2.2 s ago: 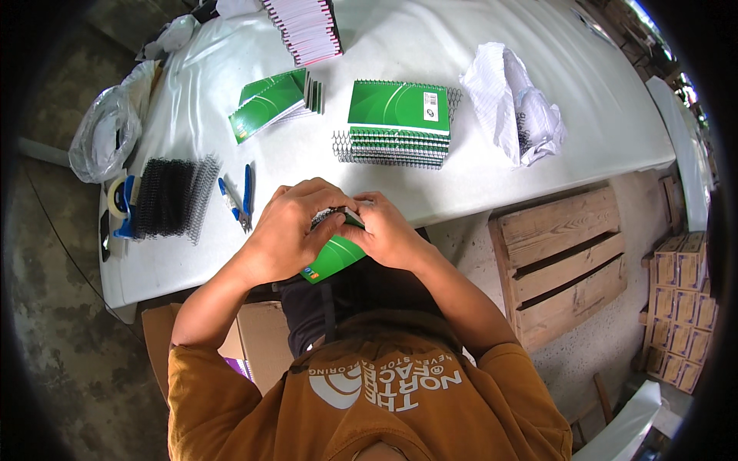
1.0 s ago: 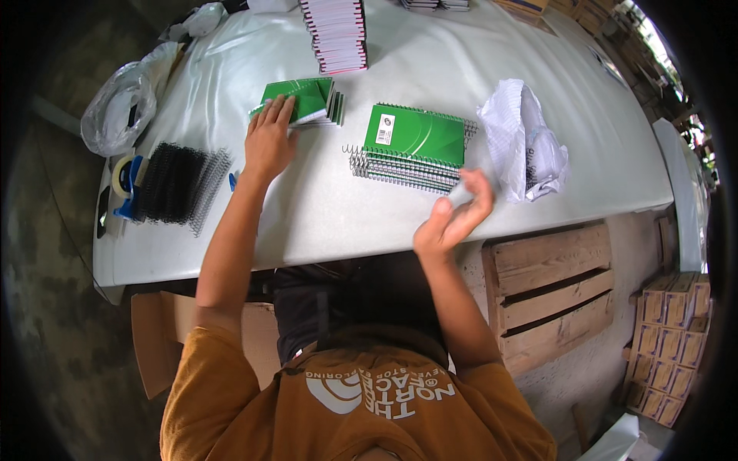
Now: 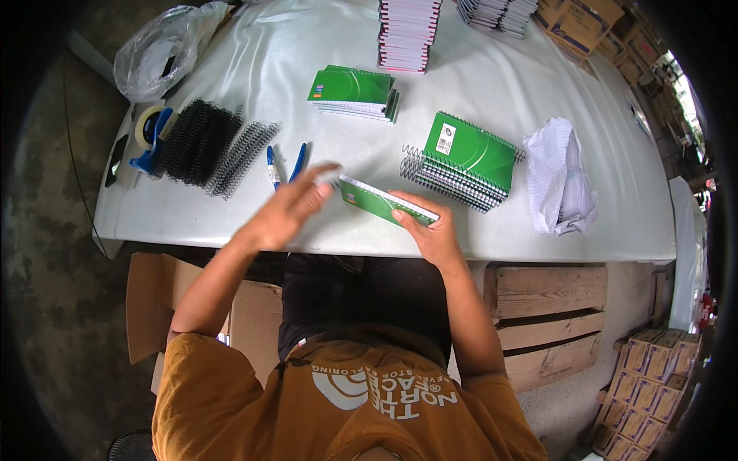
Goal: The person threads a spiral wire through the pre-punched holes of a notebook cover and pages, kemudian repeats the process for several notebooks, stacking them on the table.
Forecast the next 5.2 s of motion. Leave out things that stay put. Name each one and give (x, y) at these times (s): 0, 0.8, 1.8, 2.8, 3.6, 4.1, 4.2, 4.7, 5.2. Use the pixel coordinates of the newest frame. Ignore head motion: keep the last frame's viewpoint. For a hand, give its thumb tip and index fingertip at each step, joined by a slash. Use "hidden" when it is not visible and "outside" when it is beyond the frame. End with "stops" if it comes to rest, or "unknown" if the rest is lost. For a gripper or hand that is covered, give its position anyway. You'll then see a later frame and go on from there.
green notebook: (385, 202) (383, 205) (379, 239) (380, 226) (383, 213) (376, 214) (381, 211) (481, 149) (474, 146)
black spiral wire: (323, 181) (315, 172) (341, 214) (358, 212) hidden hidden hidden (485, 124) (486, 126)
left hand: (322, 181)/(324, 168) (337, 181)/(338, 169) (359, 300)/(356, 221) (391, 248)/(402, 231) (387, 227)/(400, 222) (390, 232)/(400, 223) (392, 231)/(403, 211) (470, 157)/(479, 134) (385, 100)/(383, 87)
right hand: (395, 213)/(390, 195) (394, 215)/(387, 196) (377, 240)/(371, 215) (373, 233)/(382, 200) (365, 226)/(369, 199) (368, 225)/(374, 195) (375, 223)/(385, 195) (530, 180)/(524, 157) (507, 182)/(524, 171)

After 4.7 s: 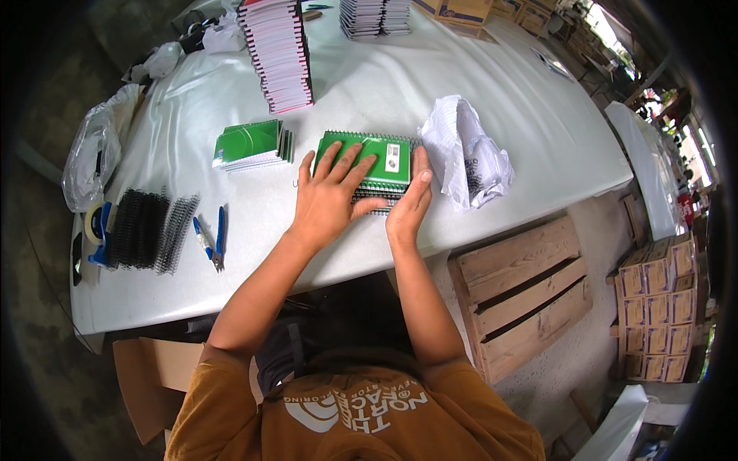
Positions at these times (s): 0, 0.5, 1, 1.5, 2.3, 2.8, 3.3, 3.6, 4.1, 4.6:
green notebook: (247, 142) (245, 143) (285, 249) (297, 234) (295, 240) (290, 271) (283, 291) (282, 288) (291, 264) (341, 159)
black spiral wire: hidden hidden hidden (191, 212) (232, 236) (236, 254) (236, 274) (230, 270) (266, 257) (348, 163)
left hand: (357, 171)/(358, 147) (272, 147)/(268, 135) (220, 237)/(208, 220) (205, 219)/(202, 216) (251, 246)/(245, 213) (288, 301)/(238, 250) (294, 308)/(236, 248) (310, 297)/(269, 255) (307, 278)/(311, 257) (315, 179)/(313, 154)
right hand: (425, 169)/(419, 148) (402, 180)/(418, 162) (295, 243)/(283, 232) (304, 239)/(295, 225) (304, 245)/(292, 231) (299, 272)/(275, 259) (291, 286)/(270, 269) (283, 285)/(269, 266) (294, 276)/(287, 262) (383, 182)/(381, 172)

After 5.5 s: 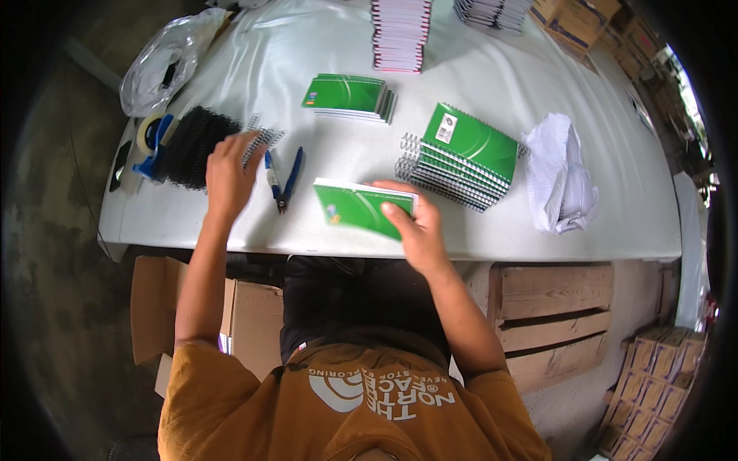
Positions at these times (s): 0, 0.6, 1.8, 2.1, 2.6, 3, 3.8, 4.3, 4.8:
green notebook: (364, 209) (382, 190) (375, 212) (366, 243) (359, 235) (363, 237) (366, 219) (474, 107) (477, 144)
black spiral wire: hidden (245, 139) (308, 176) (325, 215) (316, 200) (335, 218) (353, 212) (512, 106) (492, 124)
left hand: (268, 158)/(261, 145) (249, 137)/(243, 136) (353, 286)/(346, 218) (355, 284)/(326, 202) (370, 284)/(352, 216) (369, 305)/(357, 234) (376, 238)/(389, 220) (457, 118)/(453, 87) (436, 114)/(423, 118)
right hand: (383, 208)/(375, 191) (393, 197)/(388, 179) (384, 221)/(380, 200) (370, 241)/(356, 221) (356, 249)/(353, 220) (356, 244)/(372, 195) (364, 233)/(384, 183) (544, 165)/(541, 147) (519, 161)/(517, 150)

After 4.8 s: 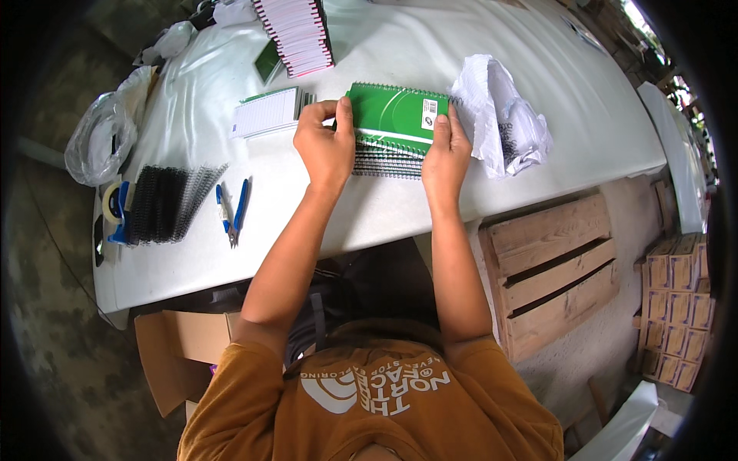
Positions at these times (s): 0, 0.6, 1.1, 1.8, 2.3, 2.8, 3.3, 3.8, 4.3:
green notebook: (266, 114) (266, 114) (266, 114) (266, 114) (290, 209) (294, 214) (311, 199) stops
green punched cover sheet: (269, 61) (269, 61) (253, 71) (247, 106) (268, 207) (289, 204) (310, 201) stops
black spiral wire: hidden hidden hidden hidden hidden hidden (198, 184) (249, 201) (249, 200)
left hand: (346, 100)/(339, 109) (270, 71)/(263, 72) (243, 91)/(232, 84) (257, 136)/(254, 127) (285, 252)/(282, 229) (203, 192)/(193, 185) (199, 189)/(191, 185) (258, 200)/(259, 199) (260, 190)/(259, 201)
right hand: (447, 116)/(447, 106) (423, 159)/(457, 132) (356, 227)/(348, 213) (345, 226)/(335, 214) (314, 199)/(307, 189) (312, 217)/(305, 203) (325, 204)/(323, 188) (324, 202)/(316, 186) (326, 205)/(315, 188)

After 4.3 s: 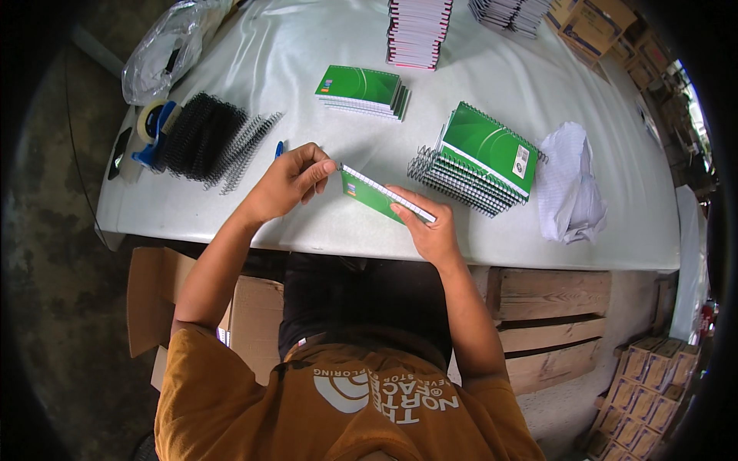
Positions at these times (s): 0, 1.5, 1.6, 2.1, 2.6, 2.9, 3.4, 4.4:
green notebook: (384, 196) (354, 244) (357, 247) (352, 237) (362, 228) (356, 224) (353, 224) (491, 142)
black spiral wire: (317, 172) (307, 202) (297, 209) (321, 210) (335, 211) (324, 209) (323, 211) (471, 157)
left hand: (333, 166)/(326, 176) (348, 268)/(306, 188) (345, 294)/(333, 227) (355, 310)/(345, 249) (382, 255)/(389, 224) (370, 244)/(383, 225) (368, 241)/(379, 224) (410, 90)/(405, 87)
right hand: (395, 206)/(389, 186) (359, 246)/(352, 227) (361, 247)/(352, 227) (353, 244)/(353, 208) (356, 236)/(377, 182) (357, 231)/(380, 177) (360, 230)/(378, 179) (513, 171)/(531, 165)

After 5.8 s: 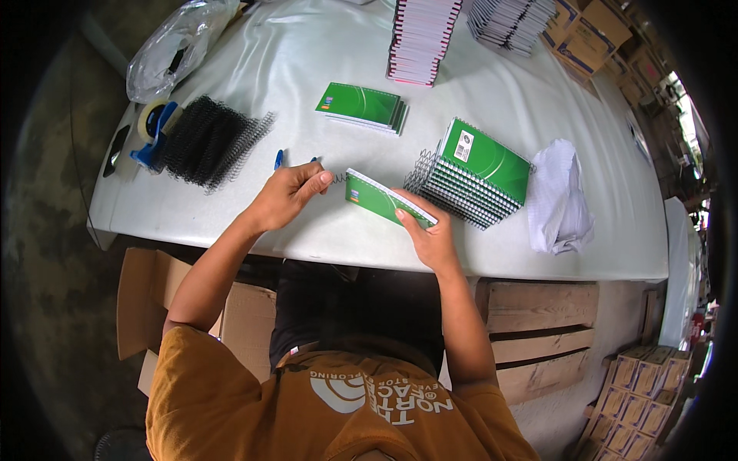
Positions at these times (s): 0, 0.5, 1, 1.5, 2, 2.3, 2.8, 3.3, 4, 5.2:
green notebook: (387, 199) (383, 204) (371, 224) (351, 259) (352, 247) (357, 247) (361, 231) (358, 236) (484, 150) (485, 153)
green notebook: (357, 104) (357, 104) (357, 104) (357, 104) (357, 104) (357, 104) (357, 104) (357, 104) (357, 104) (385, 203)
black spiral wire: (323, 181) (318, 172) (326, 179) (309, 223) (318, 220) (339, 231) (347, 218) (346, 235) (505, 138) (495, 133)
left hand: (328, 176)/(315, 192) (336, 187)/(337, 170) (351, 261)/(341, 193) (352, 264)/(316, 187) (350, 294)/(344, 226) (374, 306)/(374, 234) (370, 252)/(386, 235) (378, 252)/(390, 230) (459, 137)/(447, 130) (252, 127)/(248, 123)
right hand: (398, 213)/(393, 193) (395, 216)/(388, 198) (384, 237)/(377, 213) (366, 259)/(353, 236) (361, 251)/(360, 217) (354, 256)/(364, 209) (356, 242)/(381, 192) (367, 243)/(384, 195) (518, 176)/(521, 166) (394, 207)/(390, 188)

